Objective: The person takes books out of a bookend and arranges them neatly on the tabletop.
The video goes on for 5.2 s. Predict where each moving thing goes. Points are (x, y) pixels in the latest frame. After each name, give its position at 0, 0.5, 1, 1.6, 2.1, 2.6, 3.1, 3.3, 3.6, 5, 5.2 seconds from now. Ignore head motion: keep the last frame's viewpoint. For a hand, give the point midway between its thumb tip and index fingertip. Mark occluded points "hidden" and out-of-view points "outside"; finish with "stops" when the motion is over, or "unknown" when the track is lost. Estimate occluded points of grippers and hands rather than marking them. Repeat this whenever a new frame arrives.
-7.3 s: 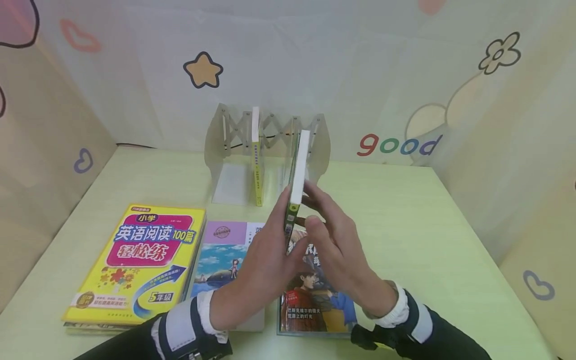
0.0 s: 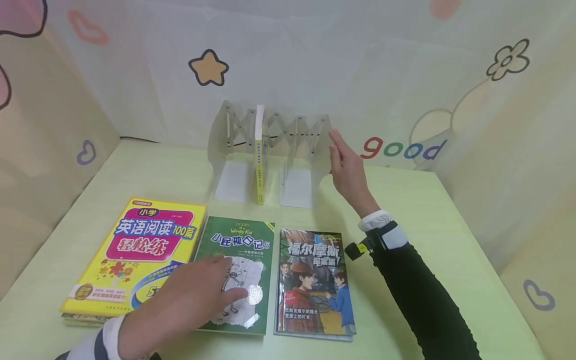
left hand: (248, 271) (243, 237) (248, 181) (260, 146) (263, 133) (269, 133) (271, 134) (271, 136) (268, 139) (260, 158) (256, 155)

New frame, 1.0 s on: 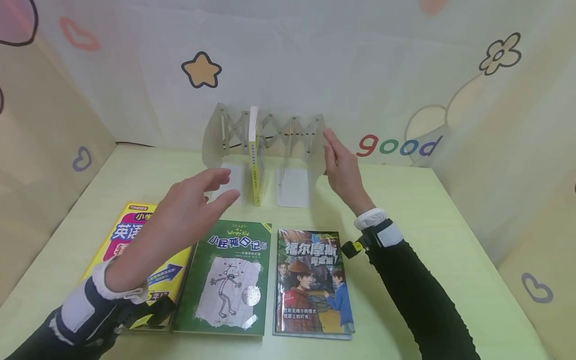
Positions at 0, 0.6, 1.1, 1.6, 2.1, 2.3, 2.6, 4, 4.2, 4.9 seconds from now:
yellow and white book with Ferris wheel cover: (254, 155) (254, 155) (256, 157) (255, 157) (255, 156) (255, 157) (256, 156) (257, 164) (254, 160) (234, 148)
left hand: (242, 182) (253, 147) (257, 134) (263, 134) (265, 135) (265, 136) (262, 140) (254, 159) (249, 156) (210, 143)

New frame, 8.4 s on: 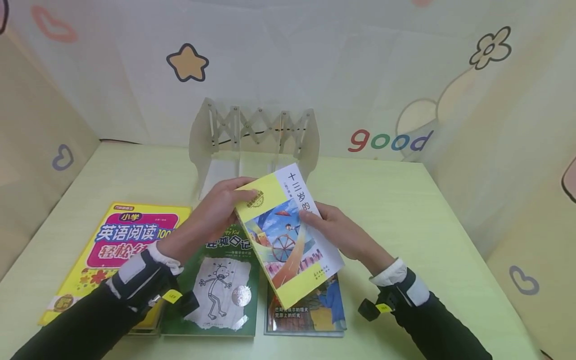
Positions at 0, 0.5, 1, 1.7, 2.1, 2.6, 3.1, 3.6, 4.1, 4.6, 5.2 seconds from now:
yellow and white book with Ferris wheel cover: (286, 234) (291, 237) (293, 240) (300, 226) (280, 233) (260, 248) (243, 259) (230, 264) (214, 266) (205, 267) (208, 269)
left hand: (267, 185) (271, 188) (271, 185) (234, 195) (232, 204) (242, 219) (242, 231) (226, 233) (209, 235) (201, 237) (206, 239)
right hand: (301, 211) (301, 217) (307, 217) (317, 208) (300, 219) (282, 231) (270, 239) (264, 241) (279, 222) (303, 184) (317, 143)

